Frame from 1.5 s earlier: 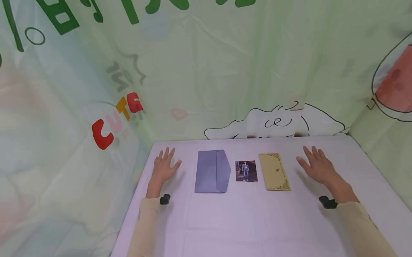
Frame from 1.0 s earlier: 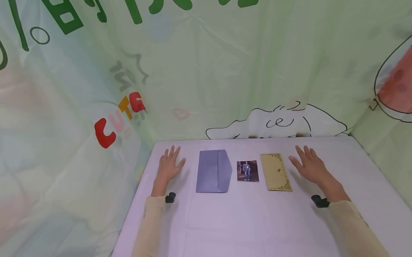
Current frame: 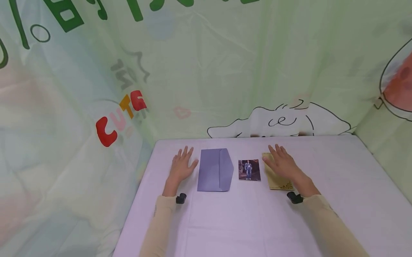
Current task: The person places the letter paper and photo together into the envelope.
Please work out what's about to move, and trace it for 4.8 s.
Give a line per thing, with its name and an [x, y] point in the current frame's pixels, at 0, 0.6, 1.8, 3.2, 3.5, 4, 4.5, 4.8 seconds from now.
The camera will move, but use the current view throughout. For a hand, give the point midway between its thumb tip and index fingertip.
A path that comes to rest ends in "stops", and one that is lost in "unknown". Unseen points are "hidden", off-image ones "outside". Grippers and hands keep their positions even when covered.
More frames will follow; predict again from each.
left hand: [205, 154] [210, 157] [230, 165] [226, 171] stops
right hand: [275, 152] [257, 159] [232, 172] [232, 173] [232, 172] [242, 168] [258, 164] [264, 163]

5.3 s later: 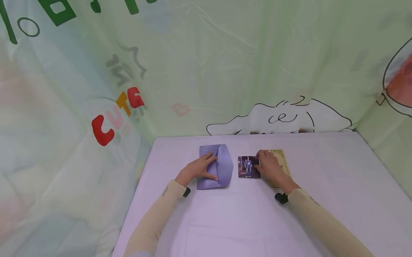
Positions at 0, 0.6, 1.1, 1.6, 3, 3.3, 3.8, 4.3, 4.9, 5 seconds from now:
small photo of a person: [249, 167] [249, 164] [247, 164] [240, 164] [220, 168] stops
right hand: [266, 161] [268, 155] [265, 154] [257, 154] [231, 159] [227, 161] [228, 161] [236, 159] [253, 160] [256, 160]

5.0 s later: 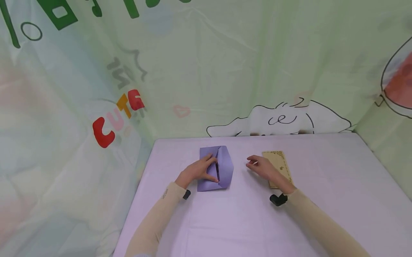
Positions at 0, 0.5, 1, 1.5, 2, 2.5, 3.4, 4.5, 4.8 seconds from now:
tan letter paper with ornate border: [277, 170] [277, 170] [277, 170] [278, 169] [277, 170] [277, 167] [268, 165] [252, 162] [247, 163]
right hand: [256, 162] [278, 159] [289, 169] [292, 164] [297, 165] [297, 161] [285, 158] [269, 155] [264, 156]

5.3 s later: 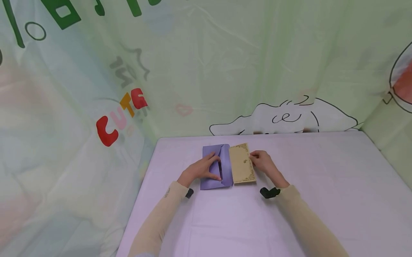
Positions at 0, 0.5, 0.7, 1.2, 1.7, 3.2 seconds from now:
tan letter paper with ornate border: [242, 163] [235, 164] [232, 164] [227, 165] [224, 166] [220, 170]
right hand: [259, 156] [253, 156] [250, 156] [244, 157] [238, 158] [230, 160]

